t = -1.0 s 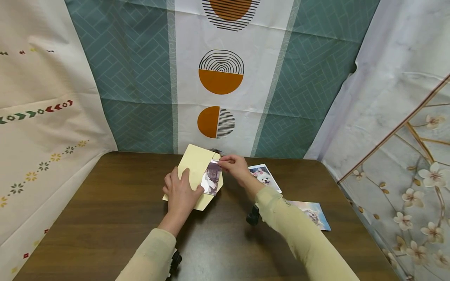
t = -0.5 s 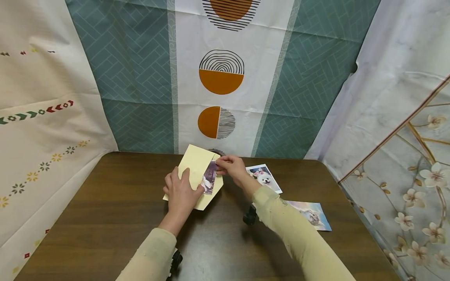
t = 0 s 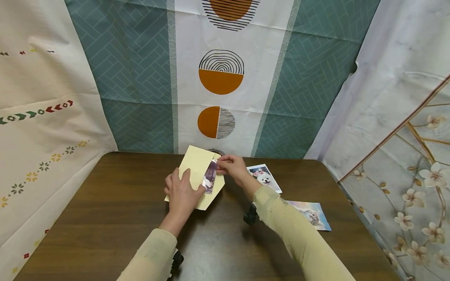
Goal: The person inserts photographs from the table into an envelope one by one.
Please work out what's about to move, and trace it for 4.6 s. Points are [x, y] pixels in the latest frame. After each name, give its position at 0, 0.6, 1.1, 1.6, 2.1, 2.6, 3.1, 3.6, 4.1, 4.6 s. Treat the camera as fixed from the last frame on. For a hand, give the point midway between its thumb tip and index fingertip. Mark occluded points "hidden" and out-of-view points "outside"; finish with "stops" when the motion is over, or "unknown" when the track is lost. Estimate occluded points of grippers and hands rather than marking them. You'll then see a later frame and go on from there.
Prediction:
right hand: [215, 162] [214, 163] [213, 164] [212, 163] [212, 162] [214, 163] [232, 159] [253, 157] [260, 159] [262, 161]

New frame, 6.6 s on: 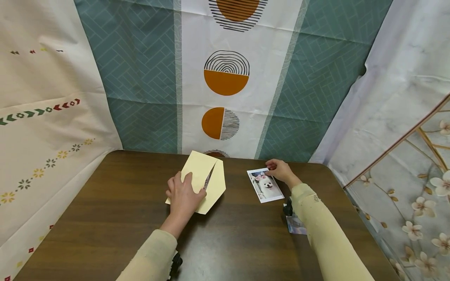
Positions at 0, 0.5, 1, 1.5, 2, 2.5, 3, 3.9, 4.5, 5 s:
white dog photograph: [265, 185] [264, 184] [260, 183] [258, 185] [251, 182] [251, 176] [242, 181] [225, 192] [221, 186] [218, 184]
right hand: [264, 168] [264, 169] [263, 170] [260, 169] [259, 165] [263, 162] [254, 165] [234, 173] [231, 167] [226, 165]

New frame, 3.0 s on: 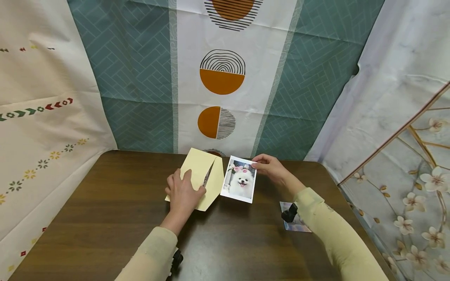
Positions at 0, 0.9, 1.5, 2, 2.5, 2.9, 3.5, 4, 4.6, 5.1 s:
white dog photograph: [239, 180] [223, 190] [220, 184] [217, 182] [216, 181] [216, 182] [215, 180] [213, 179] stops
right hand: [250, 164] [231, 172] [228, 166] [223, 164] [224, 162] [226, 167] [222, 165] [218, 164] stops

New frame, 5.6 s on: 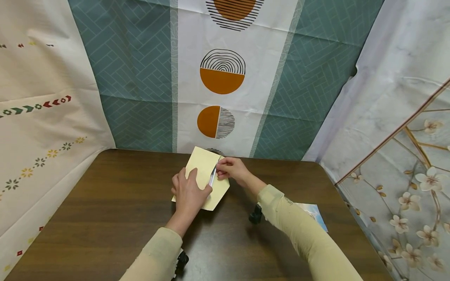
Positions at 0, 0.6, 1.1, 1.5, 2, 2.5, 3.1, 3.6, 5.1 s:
pastel kitten photograph: [312, 213] [312, 213] [312, 213] [312, 213] [312, 213] [300, 214] [286, 208] [285, 206] [289, 203]
right hand: [214, 167] [223, 167] [255, 172] [278, 181] [297, 199] [296, 206] [277, 205] [266, 203] [294, 194]

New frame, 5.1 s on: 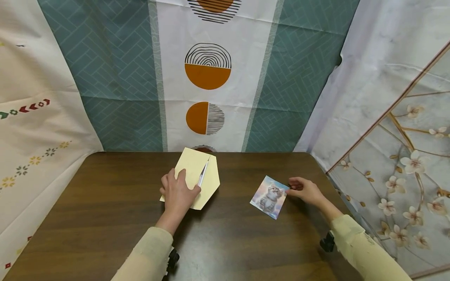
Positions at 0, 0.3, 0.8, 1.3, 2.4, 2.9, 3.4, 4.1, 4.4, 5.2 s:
pastel kitten photograph: [270, 197] [270, 197] [269, 198] [269, 202] [234, 193] [223, 199] [221, 201] [215, 189] [214, 183] [213, 182]
right hand: [286, 186] [283, 187] [280, 189] [277, 188] [251, 174] [235, 175] [227, 174] [226, 165] [225, 161] [220, 160]

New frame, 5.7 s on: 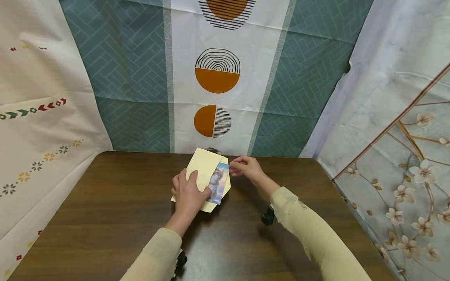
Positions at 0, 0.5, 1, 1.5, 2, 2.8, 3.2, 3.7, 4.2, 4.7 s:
right hand: [229, 164] [227, 171] [227, 169] [223, 168] [221, 167] [221, 169] [221, 168] [222, 167] [222, 169] [235, 167]

